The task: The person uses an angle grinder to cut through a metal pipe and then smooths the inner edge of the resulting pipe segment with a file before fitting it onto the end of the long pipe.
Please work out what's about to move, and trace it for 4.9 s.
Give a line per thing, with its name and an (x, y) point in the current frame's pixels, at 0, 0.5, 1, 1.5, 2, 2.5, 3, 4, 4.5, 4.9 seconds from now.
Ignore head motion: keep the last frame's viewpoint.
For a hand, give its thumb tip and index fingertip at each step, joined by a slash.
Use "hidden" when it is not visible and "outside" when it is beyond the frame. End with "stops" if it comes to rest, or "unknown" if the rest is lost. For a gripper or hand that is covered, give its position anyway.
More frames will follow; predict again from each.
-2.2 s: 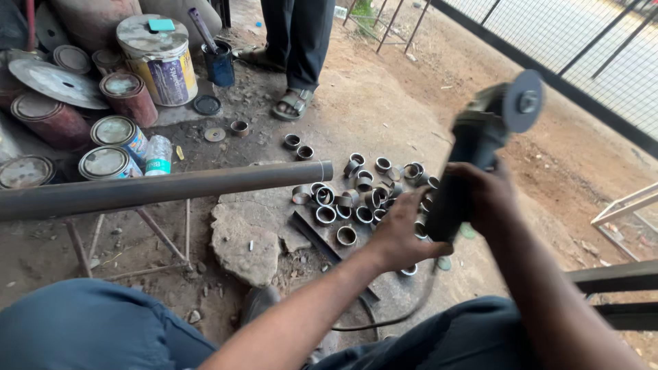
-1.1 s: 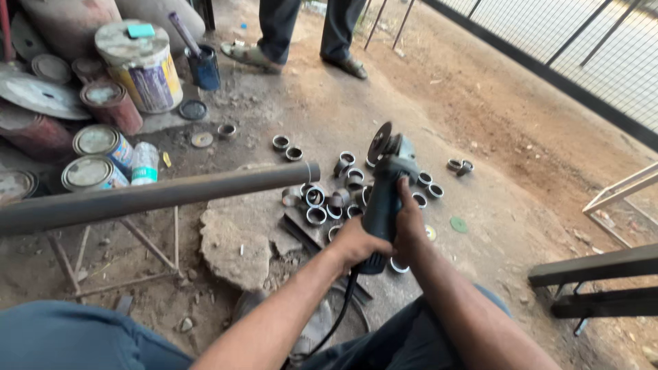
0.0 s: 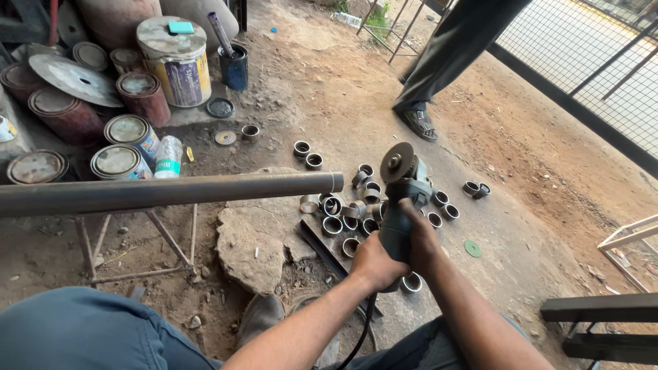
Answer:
angle grinder: (401, 209) (389, 208) (368, 213) (360, 211) stops
left hand: (405, 270)/(387, 244) (366, 270)/(352, 241) (215, 196)/(229, 178) (216, 195)/(229, 186) stops
right hand: (407, 201)/(390, 210) (378, 214)/(383, 211) (355, 217)/(364, 214) (346, 215)/(357, 213) stops

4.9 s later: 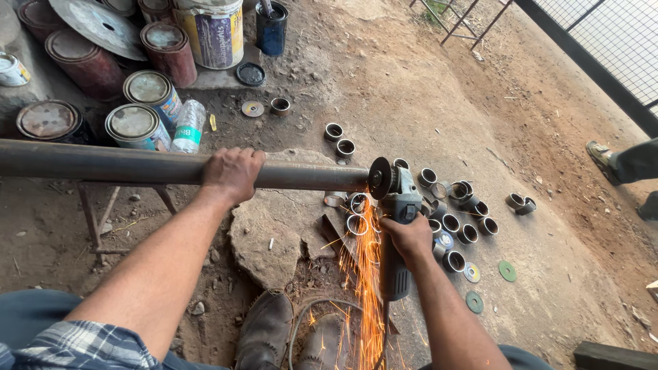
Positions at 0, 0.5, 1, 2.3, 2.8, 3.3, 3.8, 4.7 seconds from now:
angle grinder: (397, 218) (402, 216) (470, 188) (409, 220) stops
right hand: (383, 223)/(398, 220) (387, 222)/(399, 218) (454, 193)/(460, 188) (393, 227)/(403, 223) (393, 230)/(406, 226) (393, 229)/(405, 227) (394, 230)/(408, 228) (395, 232)/(410, 230)

